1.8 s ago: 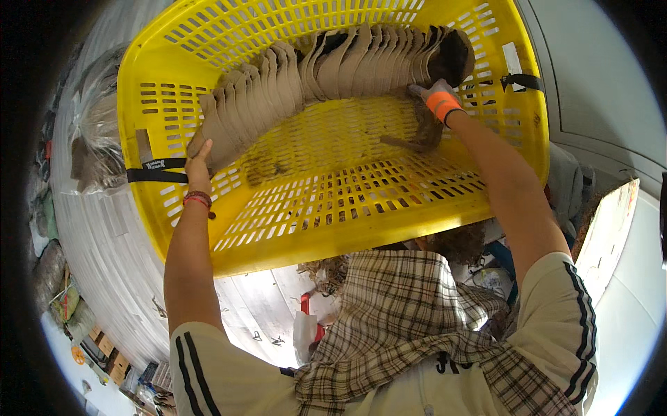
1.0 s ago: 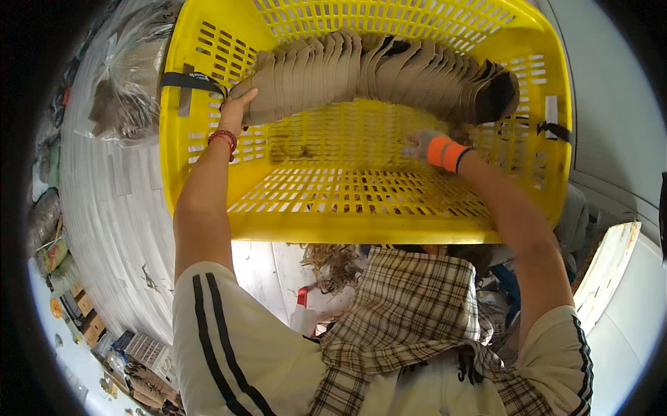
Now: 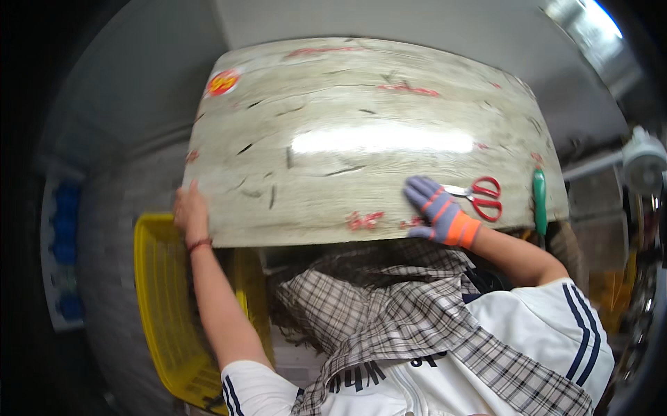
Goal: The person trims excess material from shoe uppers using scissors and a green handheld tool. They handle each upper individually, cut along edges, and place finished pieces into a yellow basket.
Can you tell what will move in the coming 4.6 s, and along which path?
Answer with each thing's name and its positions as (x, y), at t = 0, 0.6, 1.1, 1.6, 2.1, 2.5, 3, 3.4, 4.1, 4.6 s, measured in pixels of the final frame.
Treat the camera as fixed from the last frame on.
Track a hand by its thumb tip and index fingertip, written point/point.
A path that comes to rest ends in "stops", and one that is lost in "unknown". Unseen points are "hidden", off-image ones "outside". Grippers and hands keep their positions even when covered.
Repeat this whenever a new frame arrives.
long stack of brown shoe uppers: hidden (563, 263) (563, 263) (563, 263) (559, 266) (563, 271) (579, 276) (577, 286) (590, 259) (582, 145)
left hand: (193, 180)/(182, 189) (137, 230)/(133, 240) (148, 200)/(137, 197) (503, 182)/(504, 179) (510, 191)/(500, 194) (510, 183)/(502, 184) (537, 215)/(529, 208) (546, 216)/(540, 220) (536, 197)/(537, 201) (272, 75)/(267, 80)
right hand: (413, 234)/(409, 189) (333, 250)/(324, 223) (441, 236)/(449, 207) (549, 331)/(549, 340) (553, 361)/(554, 354) (553, 358)/(555, 345) (560, 362)/(559, 357) (552, 367)/(556, 355) (544, 363)/(548, 354) (593, 272)/(599, 251)

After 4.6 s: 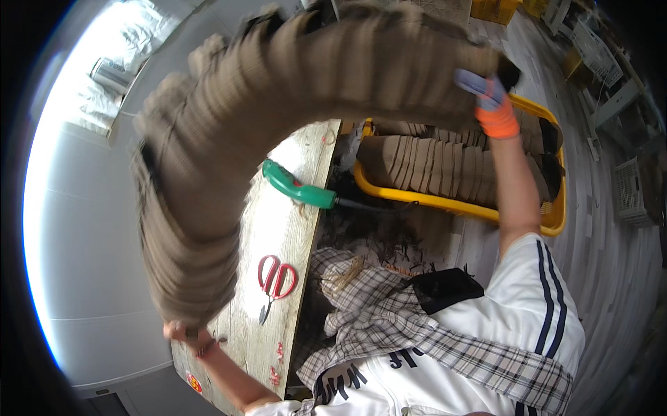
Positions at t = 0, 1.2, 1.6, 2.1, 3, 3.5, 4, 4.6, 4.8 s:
long stack of brown shoe uppers: (281, 83) (183, 249) (181, 267) (196, 301) (204, 316) (205, 329) (218, 299) stops
red-handled scissors: (274, 286) (274, 286) (274, 286) (274, 286) (303, 296) (287, 257) stops
green electric cutter: (296, 188) (296, 188) (296, 188) (296, 188) (296, 188) (296, 188) (312, 206) (302, 280) (302, 348)
small bunch of brown shoe uppers: hidden hidden hidden hidden hidden hidden (267, 405) (257, 376) (267, 343)
left hand: (176, 322)/(179, 324) (221, 380)/(221, 371) (222, 374)/(222, 366) (235, 363)/(230, 358) (242, 367)/(235, 363) (255, 380)/(243, 379) outside (278, 415)/(268, 408) (272, 382)/(266, 372)
right hand: (479, 89)/(461, 61) (216, 184)/(229, 167) (222, 190)/(239, 153) (280, 228)/(273, 213) (310, 266)/(292, 262) (295, 234)/(286, 224) (324, 180)/(327, 158) (321, 207)/(328, 210) (330, 266)/(320, 246)

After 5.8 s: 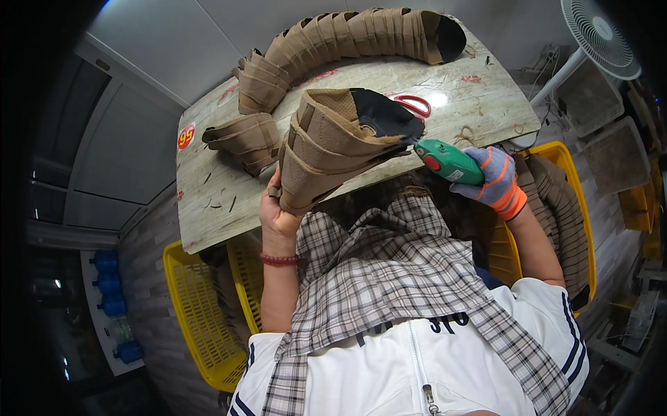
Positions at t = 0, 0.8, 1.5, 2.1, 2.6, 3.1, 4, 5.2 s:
green electric cutter: (450, 163) (428, 163) (400, 133) (407, 119) (432, 112) (425, 120) (438, 151) (396, 138)
small bunch of brown shoe uppers: (333, 144) (326, 135) (313, 124) (319, 114) (198, 105) (191, 78) (216, 101) (216, 101)
small bunch of brown shoe uppers: hidden hidden hidden hidden hidden hidden (322, 117) (301, 109)
left hand: (277, 170)/(292, 156) (268, 168)/(290, 149) (318, 184)/(306, 163) (325, 194)/(321, 182) (206, 153)/(199, 155) (169, 94)/(171, 88) (266, 134)/(278, 121) (279, 146)/(277, 121)
right hand: (453, 186)/(466, 157) (434, 194)/(442, 160) (405, 160)/(411, 140) (413, 126)/(415, 141) (439, 115)/(437, 132) (428, 136)/(433, 135) (440, 174)/(453, 144) (400, 169)/(407, 142)

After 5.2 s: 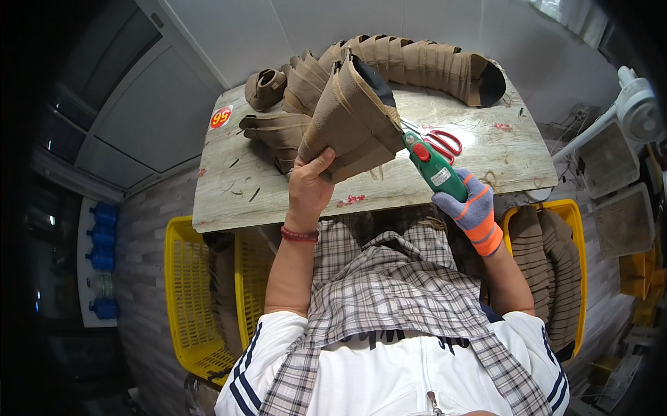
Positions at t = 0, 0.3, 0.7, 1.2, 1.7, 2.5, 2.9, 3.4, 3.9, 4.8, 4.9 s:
green electric cutter: (436, 170) (444, 170) (442, 163) (448, 150) (463, 146) (451, 162) (458, 179) (447, 179) (431, 162) (444, 142) (444, 140)
small bunch of brown shoe uppers: (351, 120) (355, 120) (366, 119) (367, 112) (276, 63) (278, 50) stops
brown shoe upper: hidden hidden hidden hidden hidden (323, 101) (354, 124) (369, 126) (359, 107) (374, 102) (374, 102)
left hand: (324, 149)/(327, 125) (326, 149)/(329, 125) (355, 159)/(353, 138) (367, 184)/(369, 174) (274, 114)/(272, 107) (272, 101)/(286, 90) (307, 119)/(321, 113) (331, 115)/(350, 111) (336, 118)/(343, 99) (370, 165)/(368, 157) (368, 167)/(366, 159)
right hand: (432, 199)/(442, 175) (439, 197)/(451, 175) (436, 191)/(448, 171) (449, 161)/(445, 168) (467, 155)/(465, 170) (447, 183)/(462, 162) (454, 199)/(471, 177) (445, 205)/(463, 173) (426, 189)/(439, 171) (448, 146)/(443, 160) (448, 144)/(443, 159)

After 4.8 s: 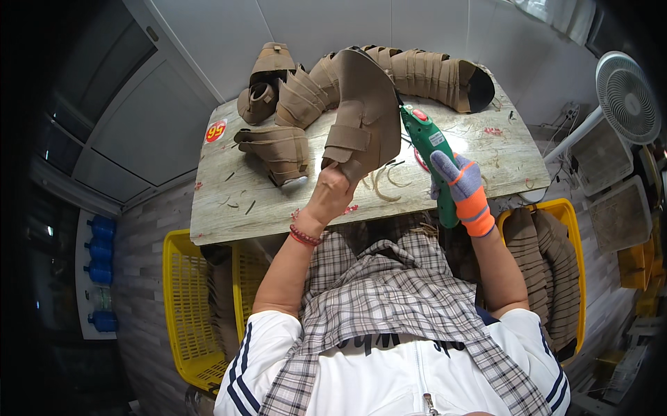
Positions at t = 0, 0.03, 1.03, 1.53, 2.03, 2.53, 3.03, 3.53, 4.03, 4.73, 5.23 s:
green electric cutter: (432, 149) (432, 147) (437, 164) (425, 177) (417, 188) (430, 198) (423, 198) (407, 185) (403, 161) (411, 153) (428, 150)
brown shoe upper: (364, 112) (363, 113) (294, 54) stops
small bunch of brown shoe uppers: (277, 152) (277, 152) (267, 149) (275, 146) (298, 170) (329, 164) (343, 164) (325, 148) (327, 133) (335, 136) (242, 155)
left hand: (361, 175)/(359, 167) (359, 177)/(358, 169) (302, 167)/(298, 174) (292, 157)/(290, 160) (258, 175)/(270, 164) (279, 170)/(294, 160) (296, 165)/(311, 157) (290, 168)/(298, 149) (327, 178)/(323, 162) (329, 203)/(331, 197) (256, 197)/(249, 191)
right hand: (436, 152)/(432, 167) (436, 151)/(432, 165) (443, 172)/(443, 184) (426, 189)/(432, 192) (420, 210)/(430, 186) (432, 218)/(444, 195) (424, 219)/(435, 194) (405, 212)/(418, 187) (400, 185)/(411, 177) (412, 160)/(414, 175) (430, 155)/(430, 167)

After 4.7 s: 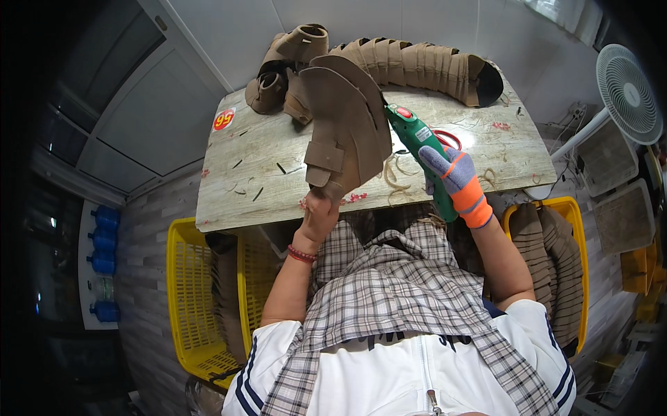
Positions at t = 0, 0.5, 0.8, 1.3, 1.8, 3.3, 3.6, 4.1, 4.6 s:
green electric cutter: (421, 144) (437, 141) (428, 155) (407, 158) (420, 146) (433, 178) (429, 179) (419, 174) (462, 162)
small bunch of brown shoe uppers: (345, 125) (254, 140) (235, 131) (247, 155) stops
brown shoe upper: hidden hidden hidden (325, 123) (343, 107) (340, 141) (345, 141) (338, 125) (240, 133)
left hand: (338, 192)/(340, 186) (264, 185)/(256, 179) (246, 159)/(238, 167) (318, 146)/(311, 129) (358, 166)/(354, 161) (294, 146)/(300, 140) (301, 142)/(308, 135) (305, 137)/(314, 119) (256, 150)/(249, 149)
right hand: (423, 150)/(423, 165) (440, 146)/(440, 158) (428, 166)/(432, 168) (405, 182)/(416, 170) (420, 160)/(424, 168) (435, 198)/(448, 174) (429, 203)/(443, 178) (415, 200)/(428, 176) (461, 186)/(463, 181)

